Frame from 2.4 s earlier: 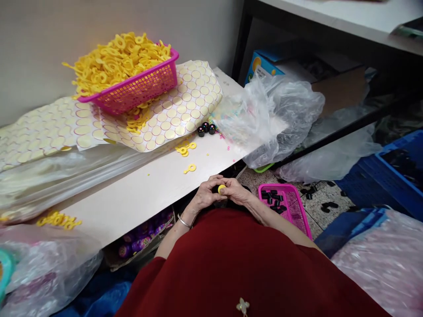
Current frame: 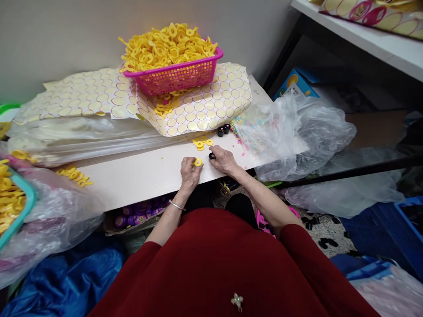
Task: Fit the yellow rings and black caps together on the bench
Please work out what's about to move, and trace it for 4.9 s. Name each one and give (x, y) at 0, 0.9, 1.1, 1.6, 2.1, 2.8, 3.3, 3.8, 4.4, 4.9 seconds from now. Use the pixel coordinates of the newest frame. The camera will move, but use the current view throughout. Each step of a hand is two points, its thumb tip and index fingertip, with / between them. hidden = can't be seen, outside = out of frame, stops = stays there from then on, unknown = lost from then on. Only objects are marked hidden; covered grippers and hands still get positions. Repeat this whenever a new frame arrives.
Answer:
yellow plastic ring: (198, 162) (206, 170) (206, 170) (203, 173) (212, 167) (213, 156) stops
left hand: (201, 164)/(198, 162) (204, 167)/(203, 168) (202, 170)/(203, 169) (200, 174)/(201, 173) (204, 167)/(203, 169) (211, 153)/(212, 156) (212, 153)/(212, 154) (213, 148)/(214, 154) stops
right hand: (213, 159)/(208, 149) (209, 171)/(205, 169) (208, 173)/(205, 169) (207, 175)/(206, 174) (210, 169)/(210, 164) (211, 156)/(211, 156) (215, 148)/(212, 151) unknown

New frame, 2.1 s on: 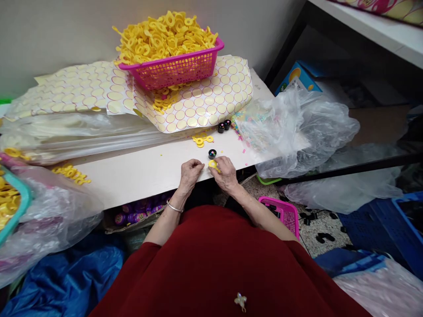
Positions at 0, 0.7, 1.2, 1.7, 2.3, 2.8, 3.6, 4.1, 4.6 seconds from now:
yellow plastic ring: (212, 164) (213, 152) (214, 152) (214, 151) (215, 149) (215, 149) (228, 167) (233, 179) (236, 180)
black cap: (212, 153) (210, 156) (211, 157) (212, 157) (212, 154) (212, 155) (224, 170) (230, 181) hidden
left hand: (204, 164)/(203, 166) (211, 149)/(212, 152) (212, 149)/(212, 151) (214, 145)/(214, 151) (214, 144)/(213, 151) (214, 145)/(212, 151) (230, 175)/(226, 164) (234, 181)/(233, 175) (235, 185)/(234, 182)
right hand: (210, 166)/(210, 161) (211, 153)/(211, 153) (215, 145)/(212, 148) unknown

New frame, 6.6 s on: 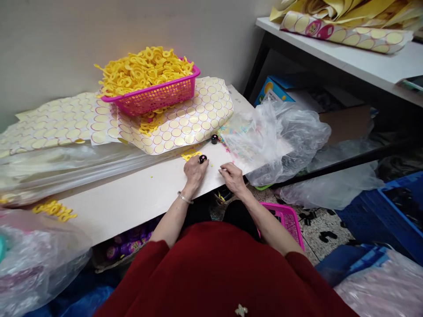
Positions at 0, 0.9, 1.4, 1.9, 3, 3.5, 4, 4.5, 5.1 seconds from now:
yellow plastic ring: (197, 154) (199, 170) (199, 169) (200, 173) (200, 172) (206, 171) (232, 189) (237, 199) (234, 205)
black cap: (202, 159) (199, 174) (198, 174) (200, 175) (199, 177) (207, 176) (233, 194) (239, 203) (237, 209)
left hand: (206, 159)/(203, 162) (188, 173)/(189, 166) (197, 169)/(197, 171) (199, 166)/(200, 171) (200, 166)/(200, 169) (209, 178)/(206, 173) (236, 198)/(236, 187) (244, 208)/(240, 198) (242, 217)/(239, 209)
right hand: (219, 169)/(217, 169) (199, 174)/(202, 170) (196, 172)/(197, 170) (201, 166)/(200, 170) (199, 165)/(199, 169) (207, 170)/(211, 170) (234, 193)/(233, 189) (235, 210)/(236, 200) (242, 187)/(236, 198)

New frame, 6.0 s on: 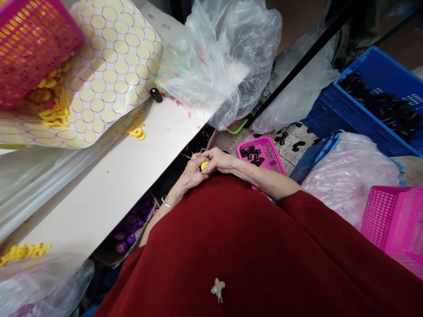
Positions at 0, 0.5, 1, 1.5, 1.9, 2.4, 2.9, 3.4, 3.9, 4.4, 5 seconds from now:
yellow plastic ring: (204, 166) (203, 143) hidden hidden hidden hidden hidden hidden hidden hidden hidden
black cap: (202, 168) (201, 147) hidden hidden hidden hidden hidden hidden hidden hidden hidden
yellow plastic ring: (138, 133) (138, 133) (138, 133) (138, 133) (138, 133) (137, 137) (147, 129) (140, 155) (143, 153) stops
black cap: (156, 94) (156, 94) (156, 94) (157, 119) (158, 139) (148, 153) (149, 153) (141, 154) (145, 154) (149, 156) (149, 155)
left hand: (208, 173)/(210, 168) (166, 146)/(163, 137) (148, 138)/(146, 139) (148, 147)/(145, 148) (154, 152)/(148, 146) (152, 154)/(149, 153) (157, 157)/(146, 150) (143, 156)/(146, 156) (134, 158)/(138, 158) unknown
right hand: (204, 173)/(200, 165) (196, 148)/(199, 138) (196, 138)/(197, 136) (154, 99)/(145, 96) (158, 141)/(151, 136) (142, 142)/(144, 135) (151, 131)/(151, 131) (146, 158)/(146, 155) (144, 159)/(148, 157) (146, 154)/(148, 154) (143, 154)/(143, 152)

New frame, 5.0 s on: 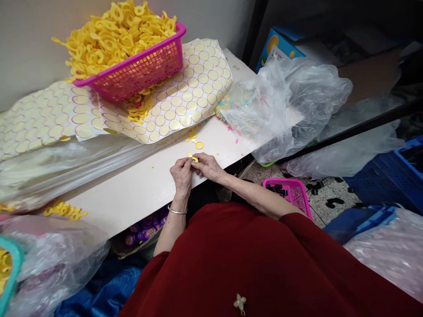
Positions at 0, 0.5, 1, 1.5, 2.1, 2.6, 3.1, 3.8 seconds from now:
yellow plastic ring: (195, 159) (195, 162) (195, 162) (212, 162) (202, 162) (201, 162) (207, 165) (259, 195)
black cap: (194, 164) (196, 166) (195, 166) (210, 165) (200, 166) (202, 169) (206, 168) (256, 195)
left hand: (192, 158)/(192, 159) (194, 158)/(195, 159) (194, 158)/(196, 159) (215, 168)/(212, 160) (199, 166)/(199, 160) (198, 159)/(201, 161) (216, 172)/(210, 162) (261, 204)/(259, 191)
right hand: (192, 162)/(190, 160) (193, 158)/(192, 161) (193, 159)/(194, 160) (208, 164)/(212, 160) (198, 168)/(202, 162) (199, 159)/(201, 162) (214, 157)/(210, 163) (264, 196)/(250, 185)

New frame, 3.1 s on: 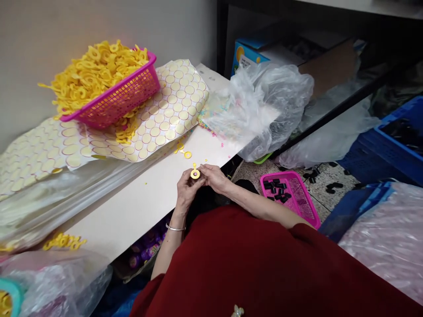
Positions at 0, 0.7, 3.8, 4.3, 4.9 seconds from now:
yellow plastic ring: (195, 173) (245, 193) hidden hidden hidden
black cap: (195, 176) (244, 194) hidden hidden hidden
shallow pink basket of black caps: (289, 196) (289, 196) hidden hidden (327, 195)
left hand: (204, 179)/(198, 170) (250, 201)/(247, 189) (213, 207)/(216, 204) (215, 189)/(215, 185) (214, 166)/(208, 164)
right hand: (198, 165)/(198, 171) (249, 194)/(237, 185) unknown

